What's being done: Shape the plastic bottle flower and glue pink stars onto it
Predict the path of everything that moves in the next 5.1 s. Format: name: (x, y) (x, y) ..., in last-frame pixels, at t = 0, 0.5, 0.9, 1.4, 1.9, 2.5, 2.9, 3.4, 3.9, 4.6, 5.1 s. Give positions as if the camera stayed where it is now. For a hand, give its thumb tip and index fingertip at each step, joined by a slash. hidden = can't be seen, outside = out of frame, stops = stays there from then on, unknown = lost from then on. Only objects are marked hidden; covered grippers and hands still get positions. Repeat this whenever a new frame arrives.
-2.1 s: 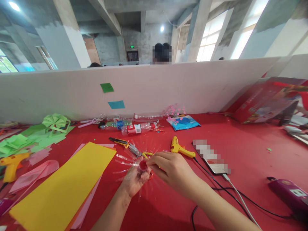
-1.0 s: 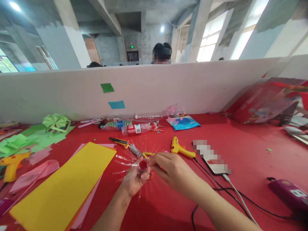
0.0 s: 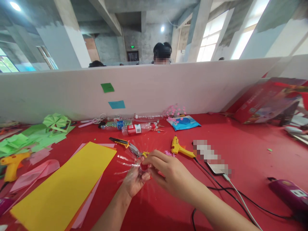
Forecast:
clear plastic bottle flower with red cap: (143, 167) (143, 165) (142, 164) (141, 163) (133, 155) (135, 156) (141, 158) (146, 167) (144, 170) (142, 167) (145, 169)
scissors with yellow and red handles: (142, 155) (142, 155) (142, 155) (142, 155) (142, 155) (145, 152) (143, 143) stops
left hand: (146, 158)/(144, 166) (144, 157)/(145, 163) (144, 157)/(145, 161) (142, 157)/(144, 160) (133, 152)/(135, 152) (134, 153)/(136, 152) (139, 156)/(142, 153) (140, 161)/(140, 159) (129, 149)/(135, 155) (141, 165)/(143, 156) (136, 148)/(136, 145)
right hand: (151, 168)/(143, 168) (162, 159)/(158, 164) (157, 165)/(154, 169) (158, 162)/(154, 165) (163, 161)/(162, 164) (151, 170)/(147, 168) (150, 171)/(150, 159) (157, 162)/(157, 165) (157, 166)/(157, 165) (180, 148)/(178, 147) (184, 150)/(181, 146)

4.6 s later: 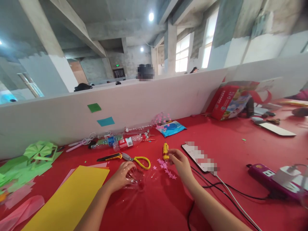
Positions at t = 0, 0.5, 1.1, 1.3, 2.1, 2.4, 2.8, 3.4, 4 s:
yellow hot glue gun: (166, 152) (169, 153) (166, 151) (167, 152) (179, 147) (181, 146) (179, 147) (172, 159) (179, 164)
small pink paper star: hidden hidden hidden hidden hidden hidden hidden (170, 181) (166, 173)
left hand: (136, 179)/(136, 169) (129, 162)/(129, 159) (131, 173)/(127, 174) (129, 170)/(126, 172) (170, 183)/(172, 187) (175, 180)/(174, 176) (170, 179)/(174, 178) (167, 174)/(169, 181) (167, 175)/(167, 181)
right hand: (169, 154)/(168, 154) (174, 155)/(171, 151) (176, 157)/(171, 155) (176, 158)/(171, 154) (175, 149)/(176, 154) (177, 149)/(178, 152) (175, 150)/(176, 153) (166, 174)/(166, 166) (167, 178)/(168, 169)

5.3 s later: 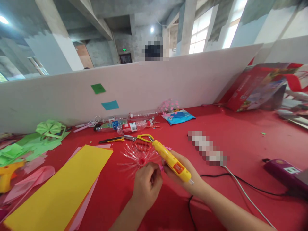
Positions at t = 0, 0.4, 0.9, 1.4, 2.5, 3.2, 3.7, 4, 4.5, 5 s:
yellow hot glue gun: (172, 162) (173, 157) (174, 154) (166, 169) (168, 170) (174, 171) (172, 175) stops
small pink paper star: (161, 167) (161, 164) (135, 159) (158, 175) (158, 180) (140, 160) stops
left hand: (156, 171)/(160, 176) (160, 166)/(161, 171) (134, 159)/(136, 161) (154, 179)/(158, 180) (156, 181)/(156, 189) (139, 164)/(140, 167) (138, 164)/(140, 165) stops
right hand: (165, 168)/(167, 168) (164, 169)/(168, 169) (165, 165)/(165, 163) (161, 176)/(166, 179) (160, 178)/(162, 180) (164, 181)/(165, 179) (162, 185)/(167, 186) stops

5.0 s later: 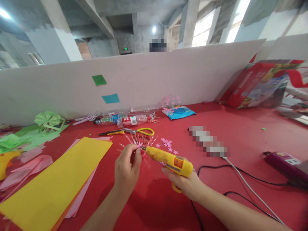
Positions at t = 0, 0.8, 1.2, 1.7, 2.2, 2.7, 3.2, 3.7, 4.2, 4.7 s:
yellow hot glue gun: (172, 162) (154, 201) (154, 183) stops
small pink paper star: (140, 146) (114, 131) (140, 148) (142, 162) (145, 139) (144, 141) (144, 147) stops
left hand: (138, 150)/(140, 151) (115, 134)/(117, 137) (139, 149)/(137, 156) (141, 162)/(139, 168) (135, 149)/(137, 145) (140, 148)/(140, 143) (140, 150)/(142, 146) (140, 152)/(142, 147) (140, 152)/(142, 146) (139, 150)/(142, 147)
right hand: (161, 169)/(168, 172) (168, 208)/(158, 196) (160, 171)/(158, 172) (146, 161)/(143, 165) (146, 137)/(149, 140) (147, 139)/(148, 141) (146, 145)/(146, 146) (146, 146)/(145, 147) stops

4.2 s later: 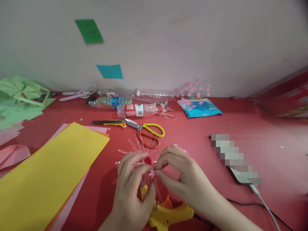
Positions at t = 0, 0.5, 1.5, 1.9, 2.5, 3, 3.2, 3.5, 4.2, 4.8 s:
left hand: (148, 176)/(153, 170) (146, 174)/(152, 171) (142, 176)/(150, 174) (143, 176)/(149, 175) (142, 174)/(149, 171) (142, 176)/(148, 177) (143, 176)/(146, 172) (142, 181)/(153, 181) (140, 182)/(150, 188) (144, 178)/(147, 180)
right hand: (160, 168)/(157, 174) (158, 171)/(155, 173) (155, 171)/(153, 178) (154, 172)/(152, 179) (153, 172)/(153, 180) (154, 172)/(152, 180) (153, 173)/(151, 180) (153, 174)/(150, 178) (157, 172)/(150, 178) (154, 176)/(148, 180)

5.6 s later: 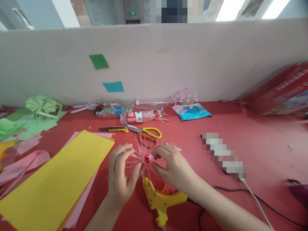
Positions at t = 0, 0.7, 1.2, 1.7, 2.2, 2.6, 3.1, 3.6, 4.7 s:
left hand: (136, 162)/(135, 152) (138, 162)/(141, 154) (139, 164)/(142, 155) (143, 167)/(146, 157) (143, 167)/(146, 156) (143, 167)/(146, 155) (133, 164)/(134, 165) (115, 152)/(117, 153) (115, 151)/(118, 156)
right hand: (153, 162)/(152, 159) (159, 161)/(149, 155) (157, 164)/(151, 159) (154, 162)/(153, 163) (159, 164)/(153, 157) (161, 161)/(154, 155) (167, 157)/(158, 153) (172, 156)/(170, 153) (154, 137)/(148, 136)

